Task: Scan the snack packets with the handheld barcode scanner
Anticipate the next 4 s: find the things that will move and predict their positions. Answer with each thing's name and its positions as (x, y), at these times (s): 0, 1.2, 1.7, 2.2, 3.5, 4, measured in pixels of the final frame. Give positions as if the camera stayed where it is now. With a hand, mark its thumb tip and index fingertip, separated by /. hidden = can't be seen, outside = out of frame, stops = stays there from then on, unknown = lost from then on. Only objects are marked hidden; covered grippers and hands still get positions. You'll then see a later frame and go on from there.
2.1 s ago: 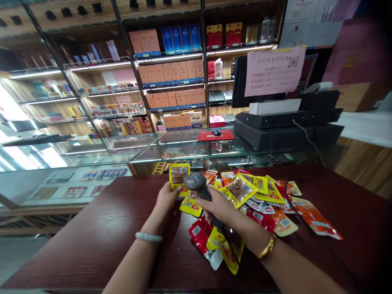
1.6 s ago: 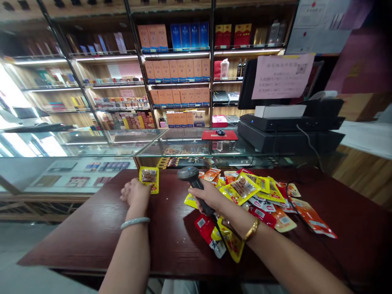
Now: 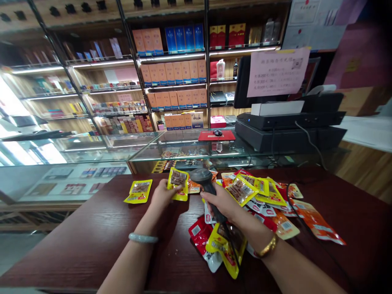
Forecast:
handheld barcode scanner: (204, 181) (203, 181) (200, 184) (205, 178) (212, 171) (205, 176)
small orange snack packet: (194, 187) hidden hidden hidden (151, 188) (151, 188)
small orange snack packet: hidden hidden hidden hidden (202, 182) (178, 177)
right hand: (198, 193)/(204, 191) (199, 195)/(203, 193) (198, 199)/(199, 195) (201, 192)/(204, 188) (207, 182)/(211, 182) (201, 192)/(204, 189)

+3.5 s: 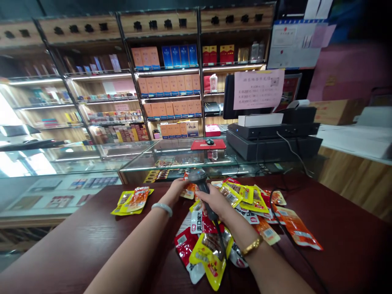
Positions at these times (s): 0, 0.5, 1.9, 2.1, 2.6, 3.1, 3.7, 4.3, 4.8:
handheld barcode scanner: (199, 180) (192, 186) (199, 182) (198, 182) (194, 185) (192, 185) (199, 181) stops
small orange snack packet: (189, 191) (163, 187) (156, 206) stops
small orange snack packet: hidden hidden (196, 190) (193, 189) (179, 188) (164, 188) (156, 195) stops
yellow snack packet: hidden hidden hidden hidden hidden hidden (197, 206) (182, 196) hidden
left hand: (192, 177)/(189, 179) (166, 183)/(162, 189) (197, 195)/(194, 194) (197, 195)/(196, 196) unknown
right hand: (194, 192)/(198, 191) (187, 201)/(192, 198) (194, 194)/(198, 193) (195, 194)/(198, 193) (188, 199)/(193, 195) (187, 202)/(191, 197) (193, 194)/(197, 191) stops

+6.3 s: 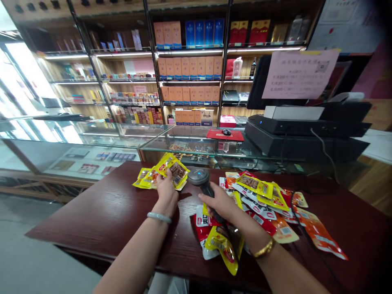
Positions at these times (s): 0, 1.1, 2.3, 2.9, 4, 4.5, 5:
handheld barcode scanner: (201, 180) (205, 175) (214, 170) stops
yellow snack packet: (173, 171) (162, 171) (159, 180) stops
yellow snack packet: (207, 207) (207, 207) hidden (188, 171) (174, 173) stops
red and white snack packet: (205, 218) (205, 218) (205, 218) (205, 218) (204, 191) (189, 178) (178, 168)
left hand: (169, 166)/(167, 172) (161, 169)/(151, 165) unknown
right hand: (198, 196)/(202, 191) (201, 192)/(205, 187) (210, 182)/(214, 180) (208, 183)/(212, 180) (210, 182)/(213, 180) (208, 184)/(211, 181) (208, 184)/(211, 181)

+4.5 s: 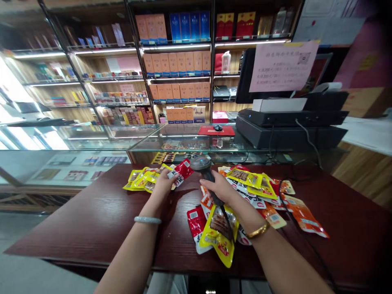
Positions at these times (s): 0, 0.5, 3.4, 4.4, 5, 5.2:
handheld barcode scanner: (203, 167) (203, 167) (194, 175) (220, 158) (213, 162) (209, 163)
red and white snack packet: (181, 177) (169, 168) (163, 175) stops
red and white snack packet: hidden hidden hidden hidden (200, 175) (188, 174)
right hand: (199, 181)/(202, 178) (199, 181)/(202, 178) (192, 190)/(196, 185) (214, 167)/(216, 166) (207, 171)/(211, 170) (204, 175)/(208, 173)

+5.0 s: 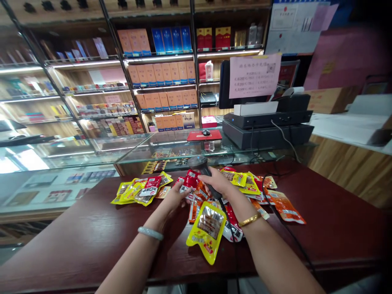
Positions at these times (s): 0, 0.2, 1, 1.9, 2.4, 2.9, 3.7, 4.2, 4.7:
handheld barcode scanner: (200, 167) (197, 169) (192, 171) (197, 168) (186, 177) (193, 171) (197, 166) (194, 171) (194, 170)
red and white snack packet: (190, 181) (178, 181) (163, 176) hidden hidden hidden hidden hidden hidden
small orange snack packet: hidden (198, 195) (198, 195) (182, 185) (173, 179) (156, 182) (164, 186) hidden hidden
small orange snack packet: hidden hidden hidden (198, 196) (198, 196) (198, 196) (183, 185) (174, 179) hidden
left hand: (194, 188)/(188, 187) (184, 184)/(178, 185) (167, 182)/(161, 181) unknown
right hand: (195, 177)/(199, 175) (193, 181)/(197, 178) (190, 185)/(194, 182) (194, 180)/(198, 177) (185, 192)/(188, 189) (190, 185)/(194, 182) (194, 180)/(197, 177) (192, 185)/(194, 181) (191, 184)/(196, 181)

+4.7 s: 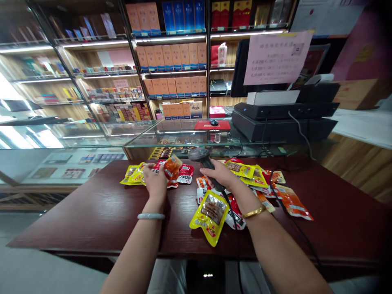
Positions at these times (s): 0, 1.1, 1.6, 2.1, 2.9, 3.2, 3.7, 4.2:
small orange snack packet: (201, 194) (183, 164) (180, 162) (175, 161) (177, 171) (177, 171) hidden hidden
large yellow snack packet: (210, 216) (210, 216) (210, 216) (210, 216) (210, 215) (206, 206) (181, 166) (179, 165)

